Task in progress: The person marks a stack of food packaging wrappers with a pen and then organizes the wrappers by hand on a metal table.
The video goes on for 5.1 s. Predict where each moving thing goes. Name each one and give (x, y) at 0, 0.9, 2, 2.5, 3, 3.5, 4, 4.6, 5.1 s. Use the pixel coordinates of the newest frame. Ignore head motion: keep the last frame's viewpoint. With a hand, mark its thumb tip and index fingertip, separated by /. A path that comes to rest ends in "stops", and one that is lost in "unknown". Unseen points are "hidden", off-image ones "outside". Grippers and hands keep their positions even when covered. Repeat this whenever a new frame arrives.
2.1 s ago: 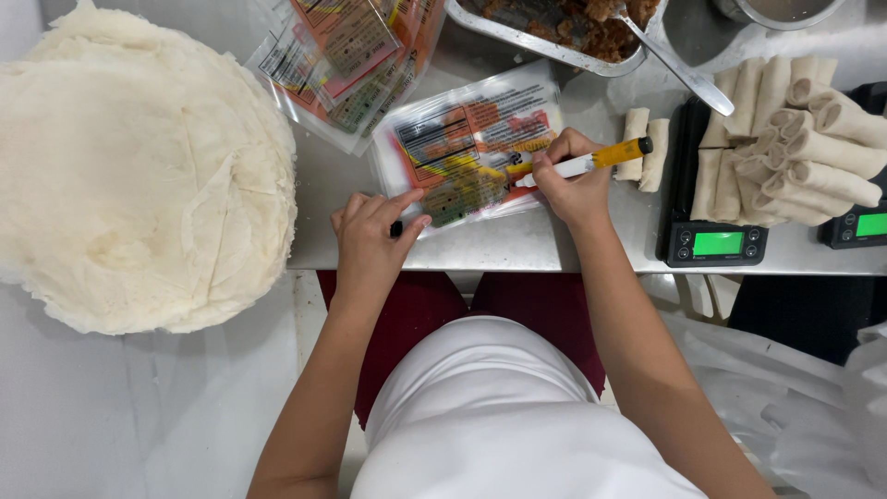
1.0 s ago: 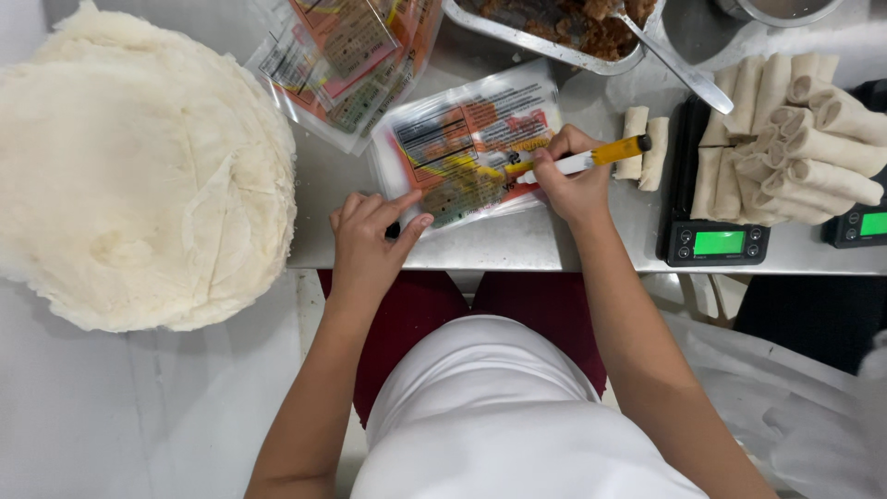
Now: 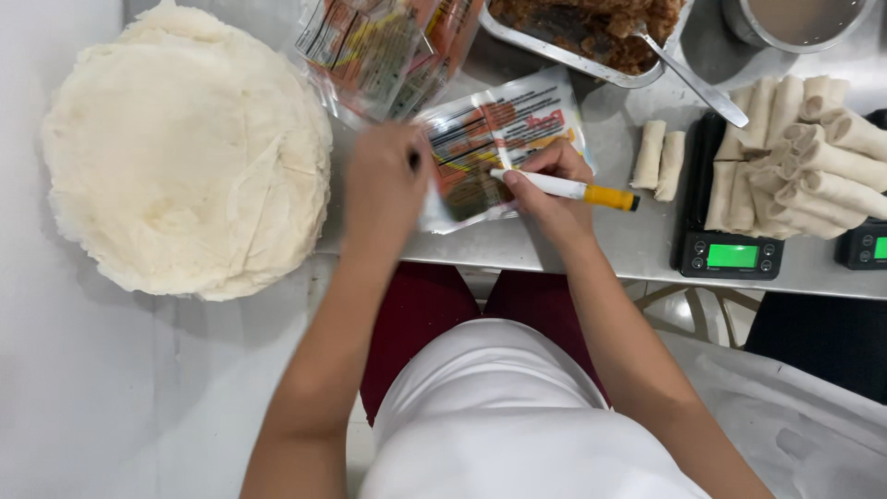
white and yellow marker: (565, 189) (528, 185) (592, 158) (595, 166) (597, 165) (618, 155) (669, 177) (530, 183) (525, 183)
black marker cap: (414, 159) (425, 219) (425, 219) (423, 219) (424, 219) (424, 215) (369, 121) (421, 221) (422, 222)
printed plastic wrapper: (496, 146) (496, 146) (496, 146) (496, 146) (496, 146) (496, 146) (403, 57) (400, 77) (400, 77)
left hand: (424, 138)/(424, 146) (453, 217)/(448, 188) (455, 217)/(448, 185) (456, 213)/(448, 183) (458, 214)/(449, 184) (455, 204)/(452, 186) (393, 75)/(387, 89) (445, 212)/(445, 191) (445, 215)/(442, 191)
right hand: (506, 173)/(530, 170) (476, 177)/(495, 192) (537, 150)/(553, 164) (539, 154)/(555, 167) (542, 154)/(559, 169) (569, 140)/(580, 158) (635, 167)/(642, 154) (483, 165)/(497, 183) (476, 170)/(495, 188)

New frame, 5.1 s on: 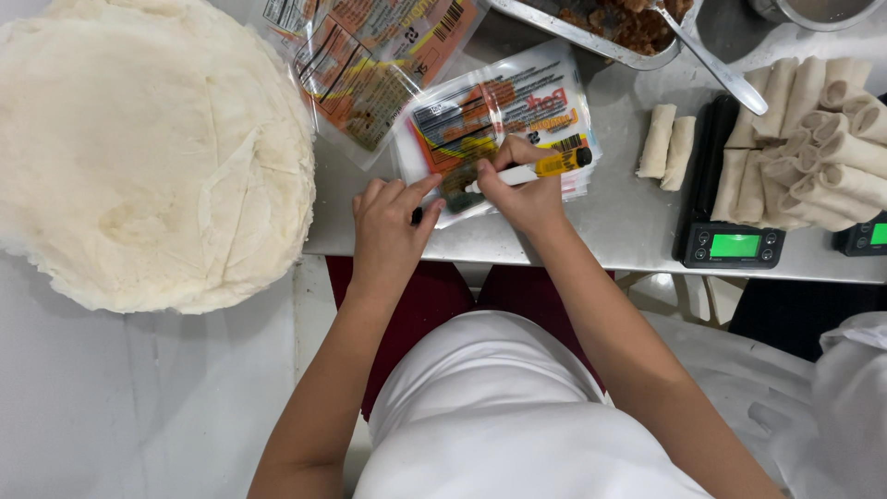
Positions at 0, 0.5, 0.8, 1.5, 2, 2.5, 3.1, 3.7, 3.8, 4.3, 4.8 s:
white and yellow marker: (529, 172) (542, 167) (539, 177) (601, 150) (599, 149) (602, 148) (822, 178) (538, 171) (537, 168) (532, 169) (529, 173)
black marker cap: (417, 215) (417, 215) (417, 216) (416, 214) (416, 214) (416, 214) (422, 197) (426, 215) stops
printed plastic wrapper: (496, 130) (496, 130) (496, 130) (496, 130) (496, 130) (496, 130) (492, 129) (342, 3) stops
left hand: (442, 207)/(439, 181) (443, 206)/(441, 181) (442, 206)/(441, 181) (445, 206)/(444, 179) (447, 205)/(445, 177) (448, 205)/(444, 177) (467, 143)/(454, 143) (452, 207)/(448, 186) stops
right hand: (476, 158)/(496, 178) (486, 158)/(507, 174) (488, 168)/(508, 184) (545, 134)/(563, 150) (548, 140)/(565, 153) (549, 133)/(567, 153) (826, 143)/(776, 155) (481, 155)/(499, 175) (487, 151)/(504, 172) (481, 158)/(500, 176) (474, 164)/(493, 180)

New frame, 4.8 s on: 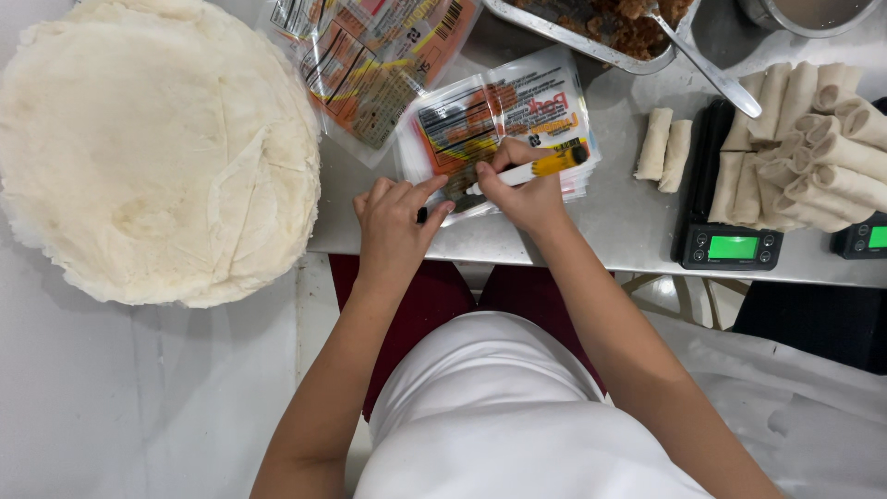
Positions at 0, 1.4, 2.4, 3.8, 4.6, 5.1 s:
white and yellow marker: (528, 172) (598, 155) (678, 149) (536, 171) (528, 174) (541, 180)
printed plastic wrapper: (496, 132) (496, 132) (503, 135) (371, 47) stops
left hand: (450, 209)/(445, 183) (455, 207)/(449, 179) (456, 186)/(452, 185) (444, 213)/(439, 186) stops
right hand: (475, 163)/(493, 178) (545, 144)/(562, 156) (624, 127)/(641, 150) (492, 154)/(506, 172) (478, 162)/(496, 179) (492, 172)/(509, 185)

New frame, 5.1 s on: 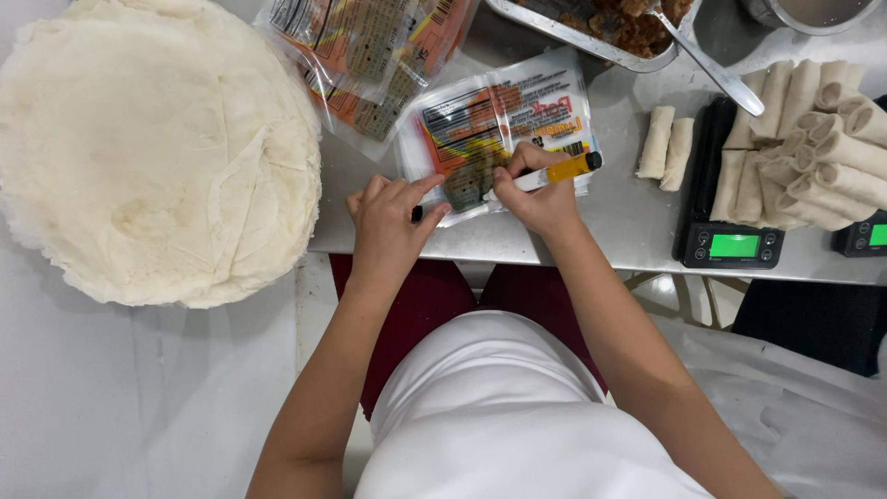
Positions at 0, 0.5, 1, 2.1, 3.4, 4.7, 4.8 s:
white and yellow marker: (543, 177) (612, 144) (604, 152) (654, 136) (632, 171) (543, 168) (539, 170)
black marker cap: (417, 213) (416, 213) (415, 213) (420, 208) (468, 169) (425, 218) (425, 219)
left hand: (447, 209)/(442, 183) (449, 212)/(443, 183) (451, 207)/(445, 178) (447, 194)/(448, 184) (497, 156)/(499, 129) (452, 211)/(449, 188) (453, 212)/(450, 190)
right hand: (494, 169)/(512, 182) (558, 134)/(574, 149) (553, 138)/(568, 151) (604, 121)/(622, 138) (579, 162)/(601, 144) (492, 157)/(508, 175) (490, 161)/(508, 176)

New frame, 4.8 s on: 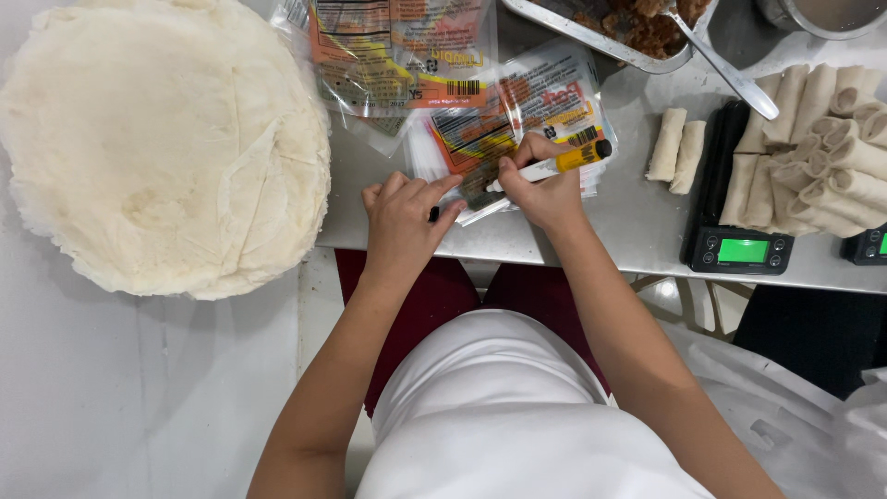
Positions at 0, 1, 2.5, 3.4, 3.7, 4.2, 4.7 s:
white and yellow marker: (550, 166) (562, 171) (624, 144) (795, 167) (811, 180) (652, 173) (596, 173)
black marker cap: (434, 213) (432, 213) (432, 212) (443, 180) (262, 36) (421, 214) (426, 208)
printed plastic wrapper: (509, 130) (509, 130) (509, 130) (511, 151) outside (368, 48) (368, 48)
printed plastic wrapper: hidden hidden hidden hidden (528, 177) (490, 157) (497, 131)
left hand: (462, 207)/(460, 185) (462, 205)/(460, 182) (465, 205)/(463, 179) (495, 165)/(494, 154) outside (444, 205)/(455, 190) (452, 199)/(459, 177)
right hand: (501, 157)/(518, 172) (507, 164)/(526, 178) (568, 132)/(585, 147) (751, 134)/(761, 153) (773, 142)/(774, 164) (604, 158)/(637, 138) (526, 151)/(551, 157)

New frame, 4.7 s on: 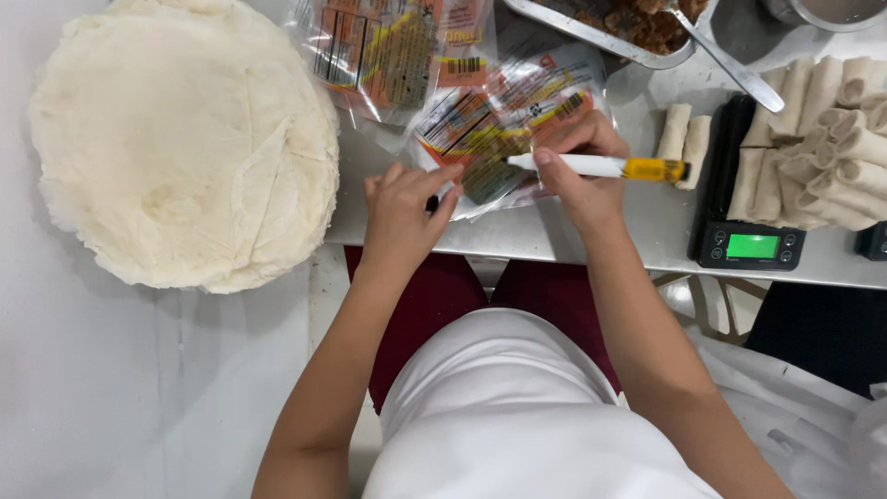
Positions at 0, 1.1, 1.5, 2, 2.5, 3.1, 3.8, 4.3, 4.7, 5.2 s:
white and yellow marker: (599, 166) (548, 154) (544, 160) (563, 149) (590, 134) (609, 127) (617, 121) (642, 119) (654, 228) (643, 278)
black marker cap: (432, 204) (433, 211) (433, 212) (433, 211) (432, 211) (428, 213) (428, 212) (430, 214) (469, 238) (557, 277)
left hand: (458, 195)/(465, 173) (462, 207)/(455, 174) (463, 207)/(455, 176) (463, 208)/(455, 175) (462, 210)/(456, 175) (461, 206)/(457, 175) (462, 205)/(457, 174) (462, 206)/(457, 178) (480, 254)/(482, 230) (568, 297)/(556, 268)
right hand: (530, 146)/(555, 151) (501, 141)/(517, 160) (491, 153)/(512, 169) (508, 154)/(529, 166) (535, 131)/(553, 146) (557, 118)/(572, 133) (568, 112)/(583, 131) (589, 101)/(607, 118) (675, 208)/(626, 213) (625, 264)/(598, 272)

